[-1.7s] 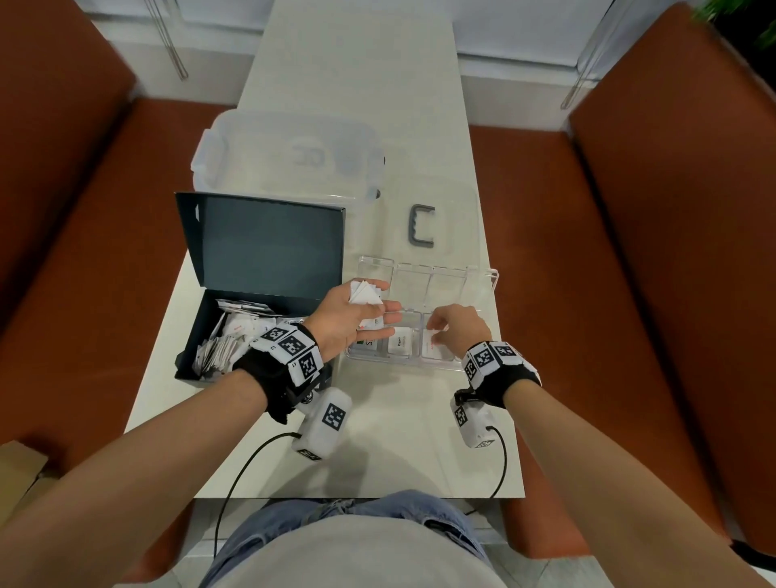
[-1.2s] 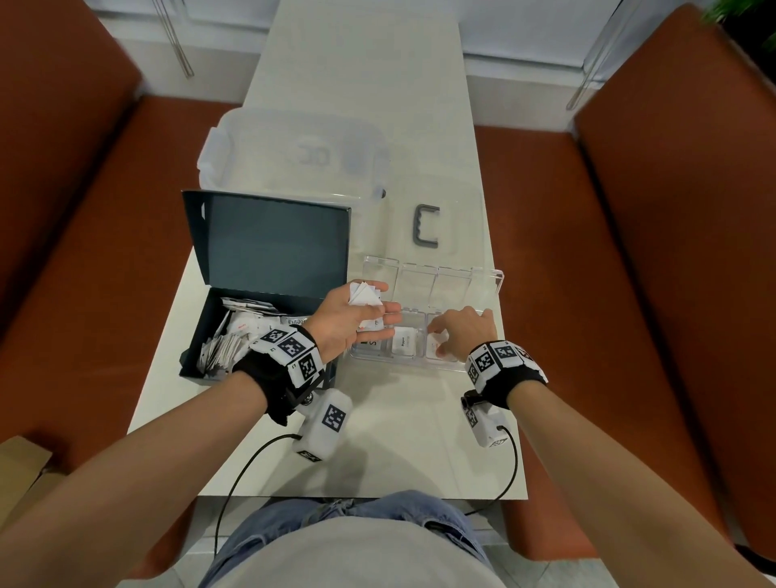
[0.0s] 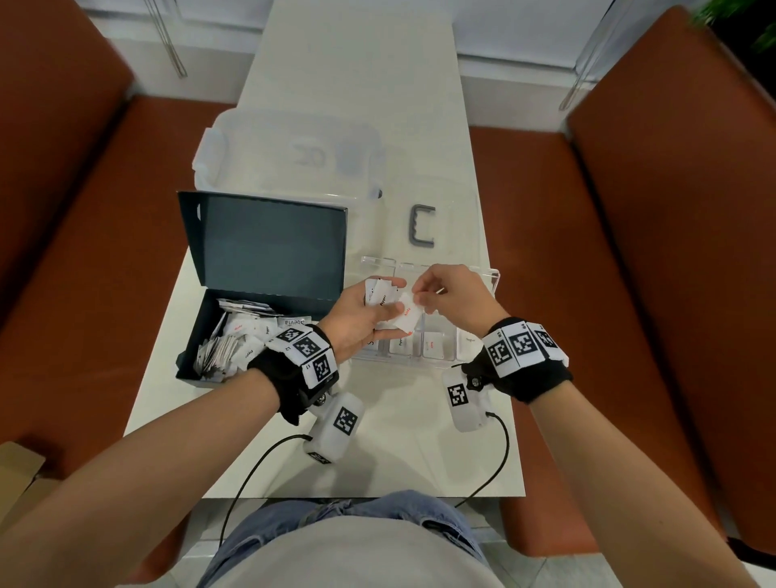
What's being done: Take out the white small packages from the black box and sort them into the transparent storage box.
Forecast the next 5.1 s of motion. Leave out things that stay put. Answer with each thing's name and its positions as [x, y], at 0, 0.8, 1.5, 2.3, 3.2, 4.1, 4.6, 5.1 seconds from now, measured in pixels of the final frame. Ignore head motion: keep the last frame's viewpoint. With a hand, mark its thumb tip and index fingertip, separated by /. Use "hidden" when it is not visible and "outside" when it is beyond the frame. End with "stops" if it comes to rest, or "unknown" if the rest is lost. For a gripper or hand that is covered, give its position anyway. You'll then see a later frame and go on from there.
white packet with red print: [409, 312] [434, 342] stops
white packet with black print: hidden hidden [375, 307] [401, 310] [401, 339] stops
white and green Stevia packet: hidden hidden hidden [365, 293] [368, 314] [376, 317] [370, 301] [365, 333]
left hand: [404, 309]/[405, 286] [389, 307]/[393, 290] [382, 290]/[393, 288] [387, 308]/[390, 289] [366, 299]/[385, 293] [381, 295]/[392, 302] [355, 293]/[358, 287] [329, 300]/[336, 294]
right hand: [415, 299]/[414, 293] [446, 325]/[430, 329] [441, 327]/[432, 315] [406, 302]/[411, 294] [406, 311]/[401, 308] [380, 292]/[377, 287] [375, 282]/[377, 286] [375, 314]/[369, 322]

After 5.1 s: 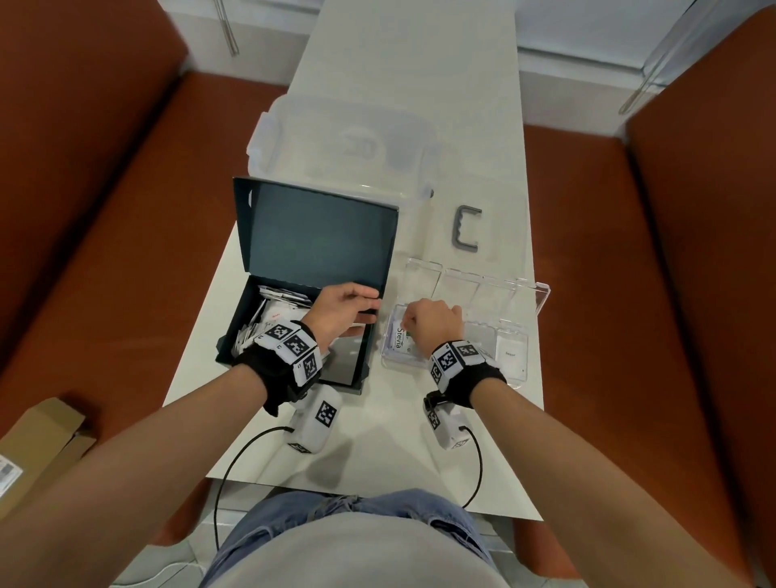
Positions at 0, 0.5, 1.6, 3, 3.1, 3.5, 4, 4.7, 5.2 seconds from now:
second bunch of white packets: hidden hidden hidden hidden hidden [284, 304] [330, 287] [387, 295] [408, 295]
left hand: [372, 300]/[379, 294] [364, 301]/[373, 296] [336, 295]/[347, 291] [272, 325]/[283, 303] [274, 325]/[286, 305] [276, 311]/[291, 293] [328, 270]/[325, 256] [388, 299]/[401, 285] [411, 301]/[419, 280]
right hand: [414, 317]/[407, 325] [400, 341]/[414, 329] [405, 291]/[400, 298] [298, 345]/[303, 339] [299, 343]/[306, 339] [323, 313]/[322, 301] [336, 275]/[336, 273] [416, 289]/[412, 273] [442, 294]/[441, 283]

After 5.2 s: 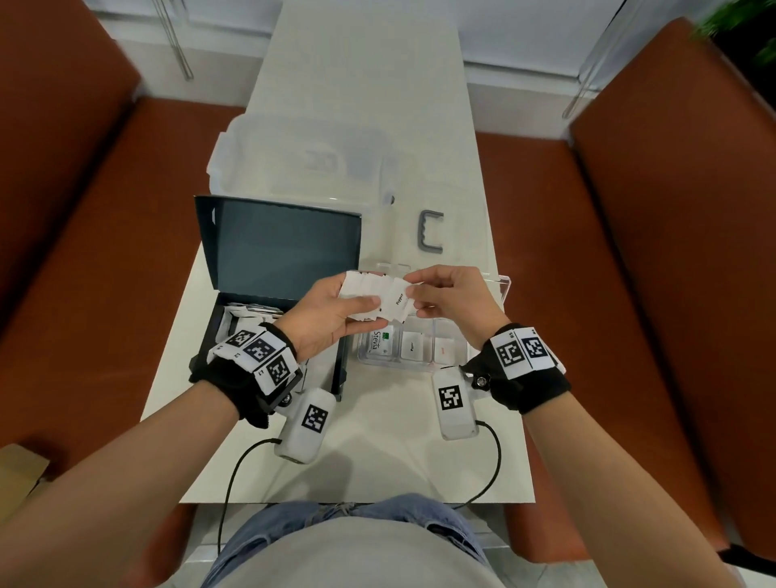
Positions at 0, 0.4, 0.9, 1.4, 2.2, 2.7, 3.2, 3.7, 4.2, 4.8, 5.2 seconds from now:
second bunch of white packets: [377, 296] [387, 300] [370, 303] [363, 304] [365, 302] [380, 305] [375, 299] [382, 305] [368, 302] [369, 304] [374, 309]
white packet with black print: hidden hidden hidden hidden hidden hidden [411, 304] [401, 308] [421, 314] [412, 344] [413, 344]
left hand: [380, 301]/[387, 281] [396, 303]/[400, 286] [381, 307]/[389, 292] [373, 308]/[381, 294] [377, 305]/[383, 291] [377, 307]/[394, 299] [383, 308]/[393, 289] [393, 310]/[401, 292] [376, 307]/[386, 291] [379, 310]/[389, 293] [379, 292]/[391, 293]
right hand: [409, 292]/[407, 282] [413, 291]/[414, 288] [422, 328]/[418, 327] [417, 340]/[416, 330] [430, 338]/[418, 343] [425, 287]/[411, 281] [422, 295]/[420, 289] [406, 296]/[408, 288] [431, 306]/[434, 304] [415, 331]/[413, 326] [415, 330]/[408, 320]

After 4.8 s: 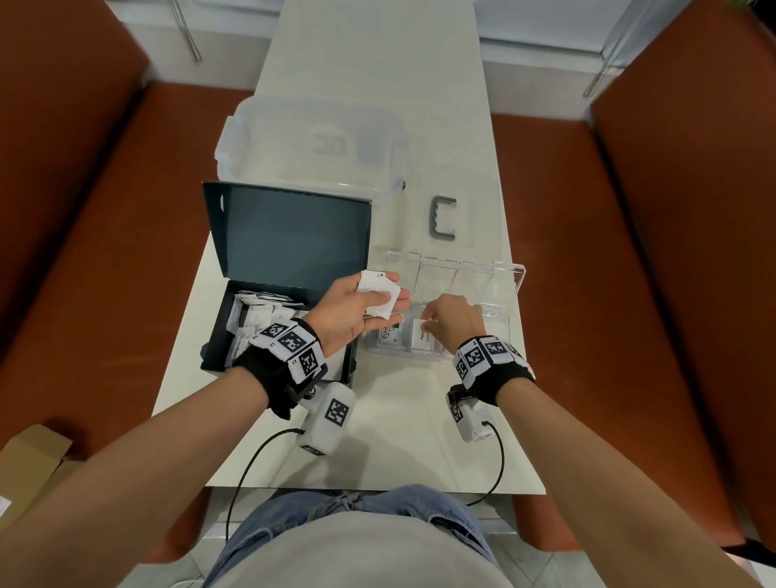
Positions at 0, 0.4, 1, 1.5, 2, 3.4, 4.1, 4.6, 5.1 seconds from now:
second bunch of white packets: [378, 293] [383, 299] [394, 300] [395, 300] [397, 303] [403, 300] [406, 306] [402, 309] [390, 314]
left hand: [389, 299]/[399, 282] [388, 281]/[401, 282] [399, 307]/[408, 279] [403, 300]/[410, 285] [386, 299]/[406, 290] [399, 295]/[408, 291] [403, 283]/[422, 301] [405, 279]/[416, 293] [402, 287]/[417, 296]
right hand: [426, 320]/[423, 315] [425, 320]/[418, 309] [415, 289]/[415, 288] [414, 297]/[416, 290] [416, 298]/[414, 283] [426, 297]/[427, 290] [416, 293]/[415, 289] [393, 321]/[408, 295] [389, 333]/[400, 301]

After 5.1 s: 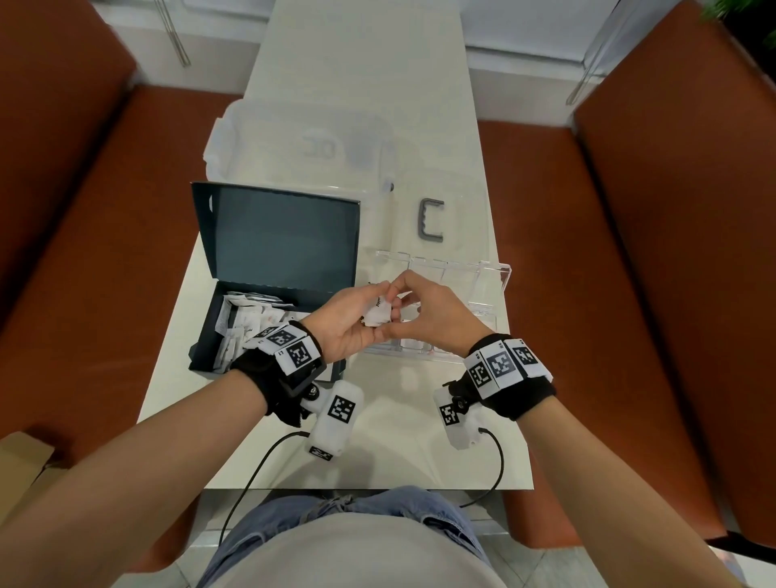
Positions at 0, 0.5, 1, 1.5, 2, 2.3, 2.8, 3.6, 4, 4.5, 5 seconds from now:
second bunch of white packets: [378, 312] [384, 308] [406, 288] [412, 332] stops
third bunch of white packets: hidden hidden hidden hidden hidden hidden hidden hidden [280, 334] [281, 319] [302, 302]
left hand: [391, 285]/[405, 294] [392, 264]/[410, 284] [402, 251]/[420, 279] [374, 263]/[385, 286] [372, 265]/[385, 288] [369, 263]/[382, 287] [341, 297]/[348, 303] [270, 357]/[262, 310] [266, 343]/[271, 316] [275, 334]/[277, 294] [286, 287]/[282, 288]
right hand: [378, 330]/[388, 300] [392, 283]/[376, 281] [409, 275]/[408, 274] [411, 319]/[412, 315] [411, 321]/[408, 317] [413, 340]/[411, 331] [431, 318]/[411, 323] [295, 352]/[301, 334] [283, 354]/[287, 341] [287, 329]/[288, 330] [304, 298]/[306, 295]

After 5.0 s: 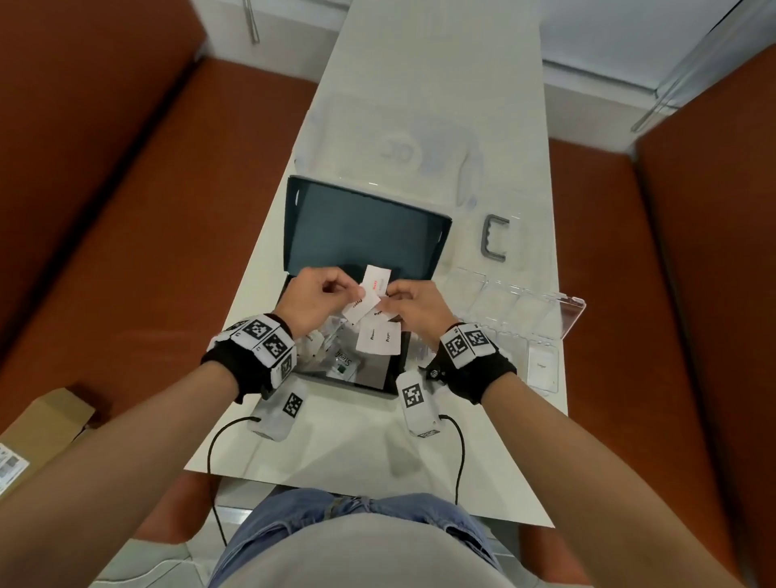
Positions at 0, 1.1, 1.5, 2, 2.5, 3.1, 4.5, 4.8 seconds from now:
third bunch of white packets: [375, 310] [442, 300] [445, 295] [445, 298] [447, 297] [448, 301] [445, 309] [441, 309]
pair of white packets with black print: hidden hidden hidden [469, 309] [480, 303] [478, 312] [475, 354] [472, 352]
left hand: [363, 293]/[358, 294] [442, 287]/[454, 283] [444, 284]/[450, 275] [450, 294]/[452, 281] [467, 304]/[461, 282] [470, 310]/[465, 286] [468, 315]/[456, 297] [465, 314]/[451, 297]
right hand: [376, 305]/[377, 302] [448, 293]/[459, 282] [453, 309]/[464, 299] [481, 303]/[483, 298] [494, 296]/[495, 289] [492, 302]/[488, 298] [490, 346]/[479, 332] [467, 355]/[468, 335]

